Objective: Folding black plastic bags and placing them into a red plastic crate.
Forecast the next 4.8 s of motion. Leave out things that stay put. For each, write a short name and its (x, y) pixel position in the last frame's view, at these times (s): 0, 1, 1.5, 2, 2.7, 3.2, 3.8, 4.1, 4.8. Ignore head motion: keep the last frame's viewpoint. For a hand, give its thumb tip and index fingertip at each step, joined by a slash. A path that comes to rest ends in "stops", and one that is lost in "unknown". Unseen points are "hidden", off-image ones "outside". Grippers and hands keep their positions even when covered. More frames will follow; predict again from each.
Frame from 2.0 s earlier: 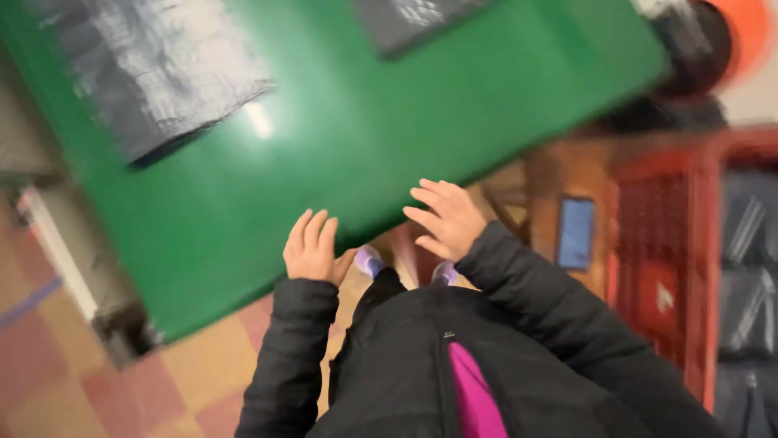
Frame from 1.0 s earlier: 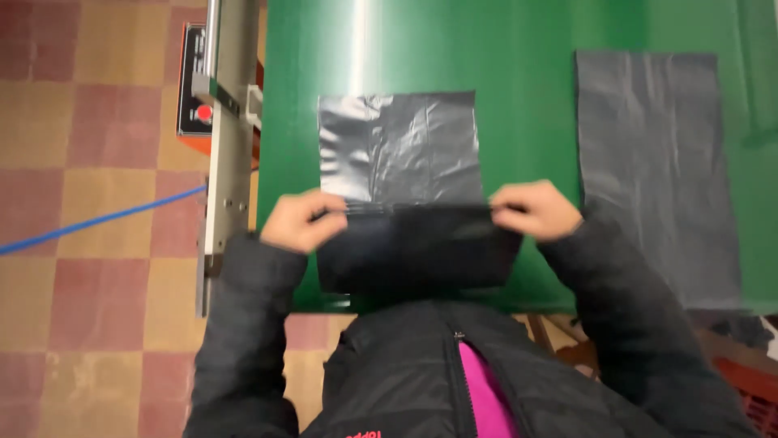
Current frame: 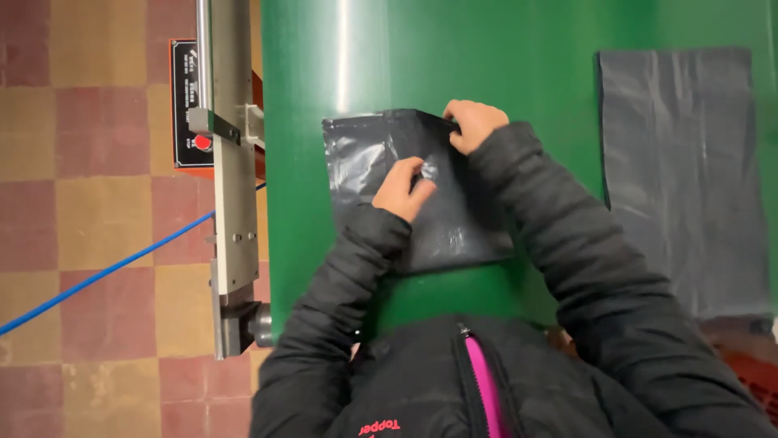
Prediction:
black plastic bag: (419, 195) (420, 265) (445, 238) (485, 236) stops
black plastic bag: (683, 176) (683, 176) (683, 176) (655, 199) (603, 177) (588, 180) (624, 205) (647, 216) (644, 221)
left hand: (432, 186)/(421, 162) (383, 324)/(392, 314) (412, 229)/(392, 225) (622, 332)/(671, 332) (610, 131)/(607, 121) (591, 113)/(580, 100) (558, 173)/(597, 178) (623, 278)/(647, 258) (682, 227)/(650, 216)
right hand: (455, 136)/(452, 118) (397, 320)/(382, 301) (480, 264)/(466, 256) (635, 350)/(649, 320) (764, 163)/outside (698, 115)/(716, 84) (758, 264)/(758, 252) (720, 280)/(724, 261) (709, 264)/(694, 254)

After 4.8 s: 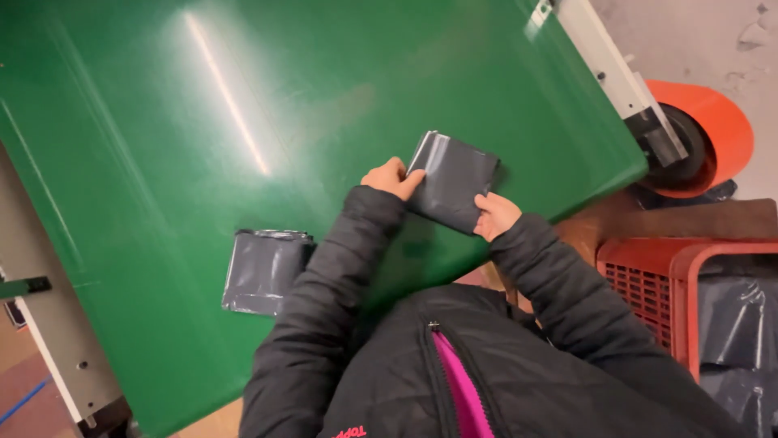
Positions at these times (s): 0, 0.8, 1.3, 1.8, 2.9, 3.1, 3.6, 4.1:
black plastic bag: (265, 270) (252, 308) (258, 277) (398, 295) (663, 318) (682, 312) hidden hidden
black plastic bag: (451, 181) (195, 339) (222, 292) (482, 346) (726, 336) (710, 320) hidden hidden
left hand: (422, 177)/(405, 179) (202, 306)/(186, 307) (235, 268)/(213, 270) (397, 305)/(406, 292) (458, 347)/(465, 326) (439, 354)/(437, 334) (304, 386)/(285, 366) (170, 431)/(115, 405)
right hand: (478, 196)/(468, 192) (258, 311)/(258, 282) (268, 277)/(274, 241) (436, 308)/(436, 277) (625, 314)/(649, 285) (638, 299)/(656, 269) (562, 318)/(556, 304) (229, 407)/(183, 370)

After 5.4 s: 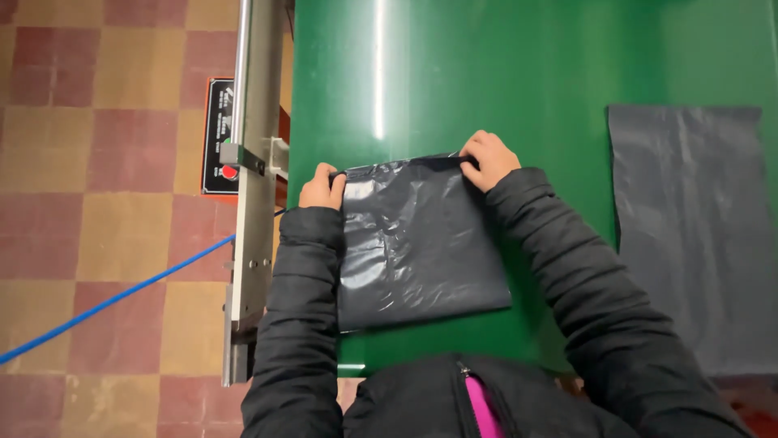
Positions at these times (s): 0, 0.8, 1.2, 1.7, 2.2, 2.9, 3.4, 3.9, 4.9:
black plastic bag: (419, 243) (412, 288) (407, 320) (426, 317) (447, 284) (418, 274) stops
black plastic bag: (695, 231) (695, 231) (695, 231) (695, 231) (695, 231) (703, 285) (654, 268) (616, 237) (664, 312)
left hand: (343, 175)/(335, 174) (291, 250)/(343, 237) (323, 322)/(308, 291) (390, 375)/(383, 373) (417, 279)/(396, 277) (642, 388)/(668, 386) (608, 244)/(606, 238) (558, 170)/(545, 165) (593, 332)/(590, 291)
right hand: (462, 166)/(464, 159) (480, 304)/(475, 303) (484, 337)/(481, 339) (416, 385)/(399, 355) (477, 312)/(464, 297) (648, 429)/(647, 389) (743, 293)/(747, 284) (678, 179)/(696, 148) (716, 350)/(712, 343)

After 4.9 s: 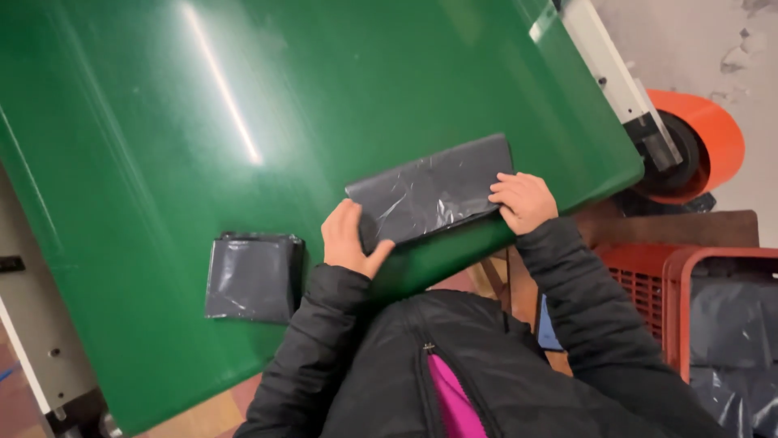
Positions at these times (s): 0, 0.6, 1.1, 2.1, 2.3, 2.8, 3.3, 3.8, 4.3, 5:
black plastic bag: (253, 277) (253, 277) (253, 277) (278, 293) (276, 295) (325, 303) (724, 427) (684, 402) hidden hidden
black plastic bag: (432, 192) (477, 204) (479, 190) (256, 303) (256, 303) (343, 317) (737, 432) (687, 398) hidden hidden
black plastic bag: hidden hidden hidden hidden hidden hidden hidden hidden (76, 301) (169, 349)
left hand: (386, 240)/(357, 205) (457, 205)/(455, 222) (451, 170)/(433, 172) (241, 284)/(221, 291) (248, 284)/(212, 280) (328, 307)/(320, 291) (499, 345)/(516, 334) (434, 334)/(427, 314) (286, 420)/(254, 401) outside
right hand: (503, 203)/(495, 199) (473, 251)/(462, 240) (499, 203)/(498, 203) (289, 292)/(293, 255) (286, 293)/(293, 252) (349, 315)/(343, 263) outside (659, 384)/(676, 392) (337, 423)/(317, 395) (321, 417)/(312, 411)

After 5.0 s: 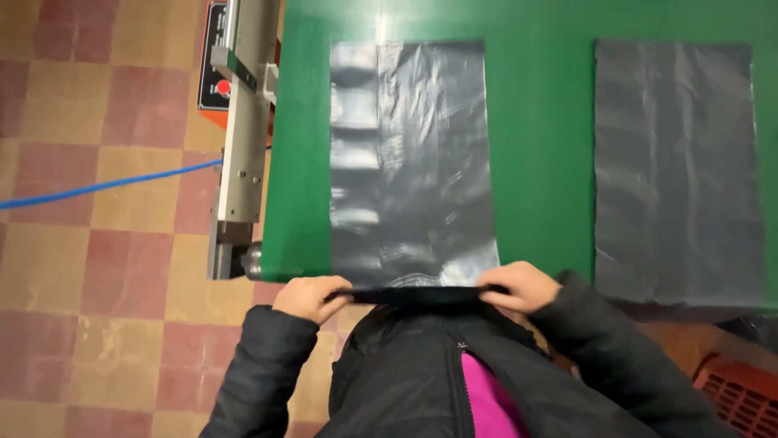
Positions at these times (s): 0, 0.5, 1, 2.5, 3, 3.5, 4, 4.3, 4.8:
black plastic bag: (413, 170) (420, 154) (419, 145) (440, 212) (463, 203) (487, 189) stops
black plastic bag: (677, 170) (677, 170) (677, 170) (677, 170) (677, 170) (752, 200) (704, 173) (653, 150) (662, 148)
left hand: (347, 300)/(348, 287) (356, 81)/(348, 77) (406, 113)/(395, 98) (406, 172)/(410, 200) (466, 200)/(450, 177) (638, 303)/(662, 299) (615, 136)/(610, 138) (572, 103)/(555, 102) (610, 147)/(602, 138)
right hand: (486, 298)/(478, 289) (469, 85)/(473, 78) (456, 87)/(457, 75) (447, 249)/(436, 236) (519, 311)/(504, 307) (653, 348)/(661, 319) (753, 182)/(759, 171) (715, 112)/(736, 97) (681, 116)/(683, 103)

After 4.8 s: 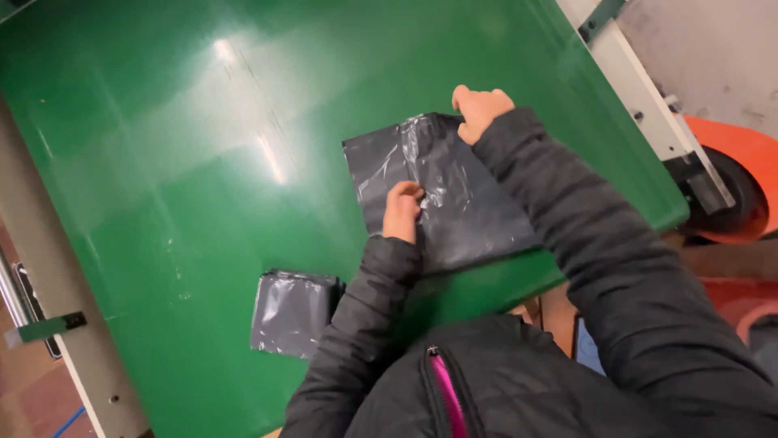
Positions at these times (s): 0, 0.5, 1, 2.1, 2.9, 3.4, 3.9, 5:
black plastic bag: (292, 314) (292, 314) (292, 314) (292, 314) (298, 350) outside outside hidden
black plastic bag: (444, 195) (466, 211) (497, 216) (508, 259) (315, 320) (444, 366) outside hidden
left hand: (414, 196)/(411, 181) (400, 240)/(385, 217) (458, 287)/(455, 283) (471, 312)/(447, 298) (285, 328)/(263, 322) outside outside outside
right hand: (468, 127)/(464, 114) (536, 245)/(531, 242) (494, 292)/(478, 270) (517, 304)/(525, 248) (311, 339)/(309, 303) outside/(529, 426) outside outside

